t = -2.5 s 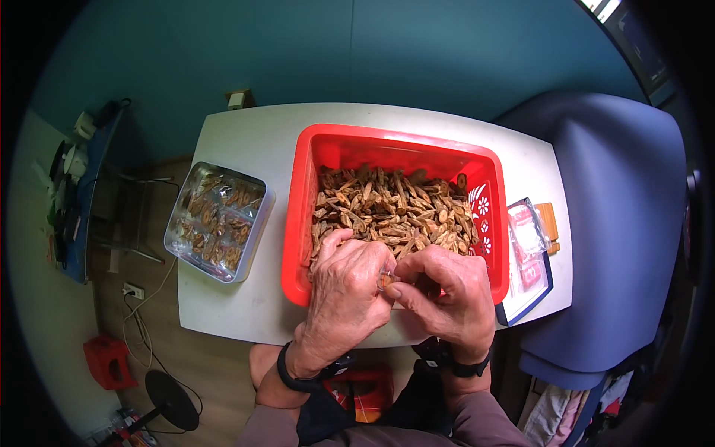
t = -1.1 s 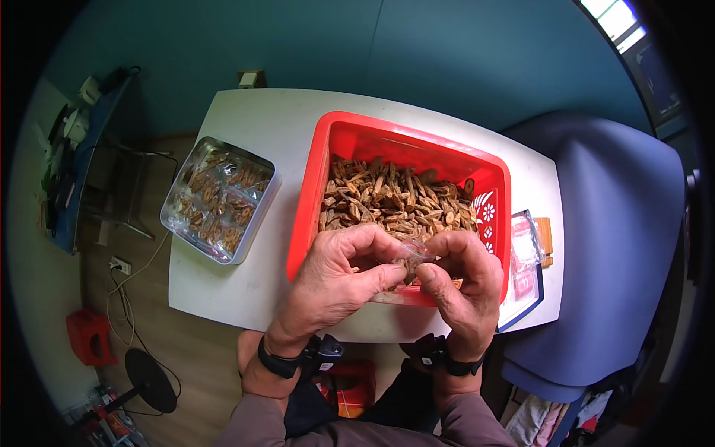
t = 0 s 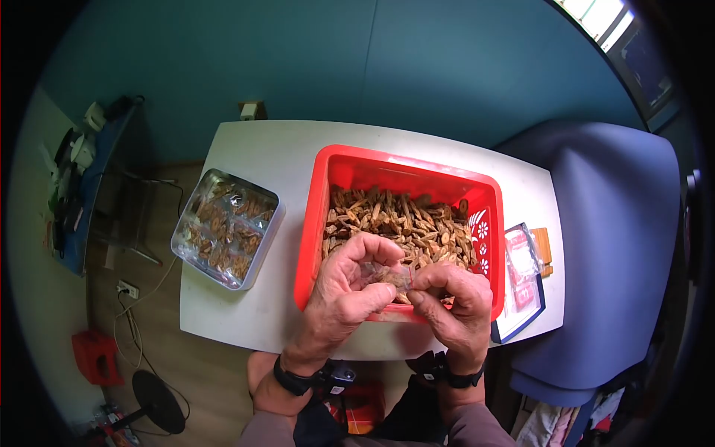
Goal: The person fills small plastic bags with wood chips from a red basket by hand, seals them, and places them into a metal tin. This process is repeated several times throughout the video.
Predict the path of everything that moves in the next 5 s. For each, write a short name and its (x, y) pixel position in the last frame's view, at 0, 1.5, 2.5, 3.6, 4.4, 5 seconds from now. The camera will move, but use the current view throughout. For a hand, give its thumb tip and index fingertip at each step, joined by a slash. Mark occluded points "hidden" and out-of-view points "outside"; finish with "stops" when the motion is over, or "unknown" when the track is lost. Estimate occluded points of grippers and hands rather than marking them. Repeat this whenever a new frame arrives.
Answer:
small clear zip bag of wood chips: (393, 278) (400, 275) (414, 272) (417, 282) (409, 286) (402, 278)
left hand: (397, 289)/(397, 253) (395, 279)/(397, 245) (397, 276)/(398, 263) (401, 285)/(400, 282) (395, 291)/(397, 281) (388, 265)/(392, 261)
right hand: (408, 294)/(416, 287) (425, 284)/(431, 279) (427, 283)/(436, 275) (433, 283)/(443, 278) (421, 292)/(433, 286) (415, 290)/(419, 281)

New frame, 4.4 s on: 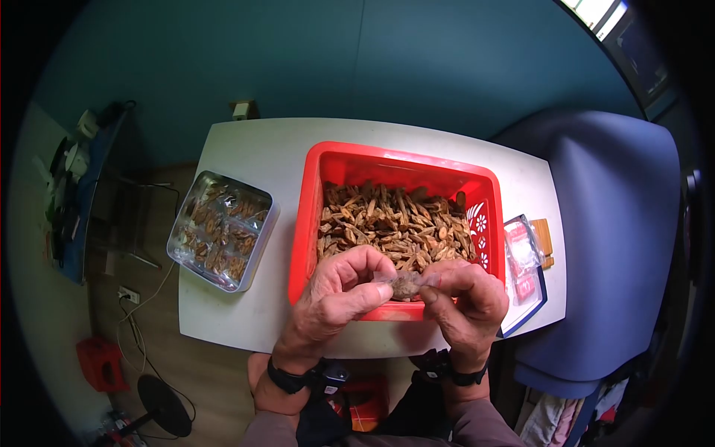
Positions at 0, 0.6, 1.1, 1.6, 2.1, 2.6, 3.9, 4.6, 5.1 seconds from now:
left hand: (390, 290)/(393, 280) (382, 263)/(387, 259) (377, 256)/(379, 258) (392, 266)/(388, 268) (394, 269)/(388, 267) (396, 270)/(390, 268) (393, 263)/(391, 261) (393, 268)/(384, 265) (395, 269)/(385, 264)
right hand: (418, 290)/(430, 284) (411, 288)/(415, 280) (419, 285)/(411, 271) (419, 280)/(416, 265) (415, 283)/(418, 270) (414, 286)/(420, 273) (418, 285)/(437, 284) (408, 286)/(406, 276) (413, 287)/(407, 275)

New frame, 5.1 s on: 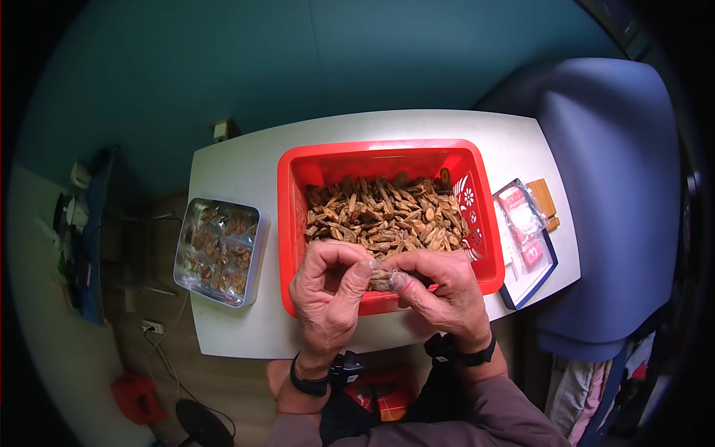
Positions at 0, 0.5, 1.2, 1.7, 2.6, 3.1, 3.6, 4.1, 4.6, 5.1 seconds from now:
small clear zip bag of wood chips: (381, 278) (382, 276) (385, 274) (369, 271) (366, 279) (368, 285) (386, 279) (356, 275) (277, 259) (252, 262)
left hand: (370, 264)/(359, 260) (353, 253)/(353, 254) (357, 252)/(359, 245) (368, 267)/(368, 247) (351, 258)/(338, 227) (338, 253)/(327, 223) (359, 264)/(340, 226) (351, 284)/(343, 240) (262, 265)/(254, 226) (235, 269)/(231, 232)
right hand: (393, 279)/(386, 267) (395, 274)/(394, 267) (400, 274)/(406, 273) (390, 277)/(396, 274) (388, 284)/(391, 281) (390, 281)/(394, 273) (401, 274)/(399, 261) (389, 278)/(388, 269) (424, 303)/(425, 297) (386, 249)/(377, 237)

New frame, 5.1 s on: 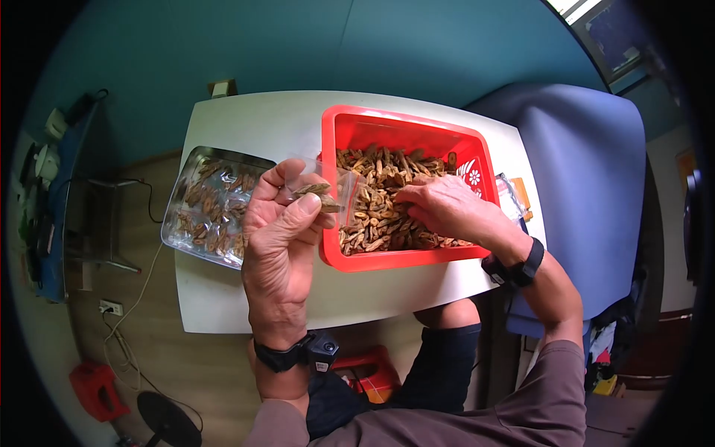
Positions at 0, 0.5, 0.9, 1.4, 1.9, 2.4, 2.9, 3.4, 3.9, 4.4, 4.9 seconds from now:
small clear zip bag of wood chips: (325, 194) (357, 200) (394, 203) (401, 199) (399, 200) (401, 198) (400, 195) (407, 199) (415, 203) (415, 210) (413, 213)
wood chip: hidden (434, 196) (476, 216) (488, 215) (475, 213) (458, 201) (436, 206) (427, 206) hidden hidden hidden
left hand: (308, 199)/(296, 162) (347, 206)/(329, 167) (390, 208)/(366, 171) (397, 203)/(375, 171) (397, 200)/(374, 170) (396, 199)/(372, 169) (396, 197)/(371, 169) (407, 201)/(381, 169) (411, 207)/(394, 180) (405, 203)/(403, 197) (406, 205)/(401, 197)
right hand: (414, 211)/(405, 199) (439, 202)/(437, 195) (464, 219)/(468, 202) (479, 217)/(482, 201) (481, 217)/(485, 210) (465, 197)/(467, 203) (443, 212)/(449, 205) (434, 213)/(444, 211) (438, 210)/(449, 206) (437, 210)/(447, 205) (434, 215)/(440, 212)

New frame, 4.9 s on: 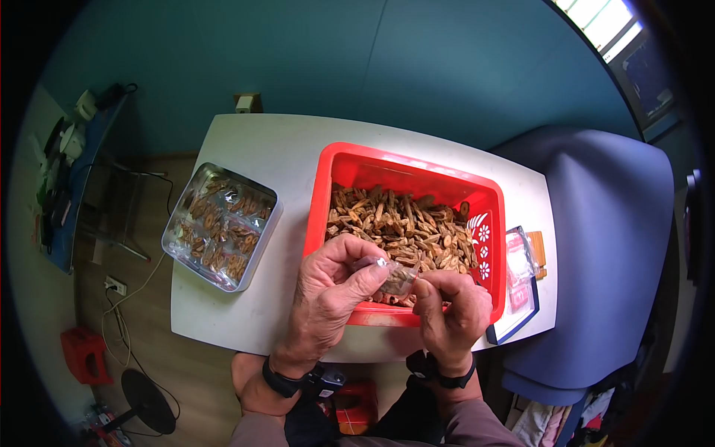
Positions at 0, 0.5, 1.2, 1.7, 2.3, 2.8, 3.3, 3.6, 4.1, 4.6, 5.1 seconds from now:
small clear zip bag of wood chips: (390, 277) (389, 282) (391, 290) (404, 293) (386, 299) (375, 280) (383, 280) (396, 290) (410, 300) (417, 306) (413, 309)
left hand: (382, 268)/(380, 259) (380, 262)/(373, 250) (382, 261)/(377, 253) (398, 280)/(393, 256) (398, 291)/(401, 259) (382, 273)/(375, 239) (375, 270)/(370, 234) (392, 288)/(396, 264) (403, 290)/(401, 288) (412, 300)/(410, 297) (401, 298)/(401, 292)
right hand: (415, 281)/(421, 279) (413, 287)/(422, 285) (410, 289)/(412, 274) (420, 289)/(431, 287) (408, 293)/(417, 292) (400, 291)/(399, 284) (403, 292)/(405, 291) (418, 284)/(424, 283) (422, 286)/(429, 285) (427, 299)/(430, 297) (430, 298)/(431, 298)

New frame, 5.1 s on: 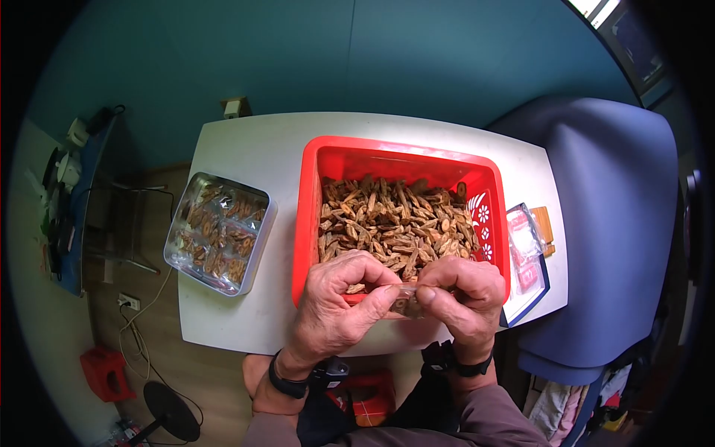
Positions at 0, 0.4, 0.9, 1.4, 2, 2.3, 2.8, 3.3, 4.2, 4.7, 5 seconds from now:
small clear zip bag of wood chips: (407, 301) (408, 301) (403, 306) (406, 304) (405, 297) (405, 302) (410, 300) (403, 297) (403, 325) (388, 381) (362, 399)
left hand: (393, 291)/(393, 284) (399, 293)/(399, 287) (398, 299)/(395, 296) (396, 294)/(395, 293) (384, 287)/(385, 281) (396, 296)/(392, 290) (398, 293)/(402, 285) (390, 290)/(395, 285) (417, 336)/(416, 315) (378, 384)/(380, 369) (352, 407)/(355, 388)
right hand: (424, 289)/(425, 289) (422, 292)/(424, 288) (411, 301)/(413, 297) (419, 293)/(416, 290) (428, 286)/(427, 286) (418, 293)/(416, 290) (427, 289)/(426, 286) (424, 288)/(422, 285) (429, 329)/(427, 317) (416, 375)/(398, 370) (376, 407)/(370, 390)

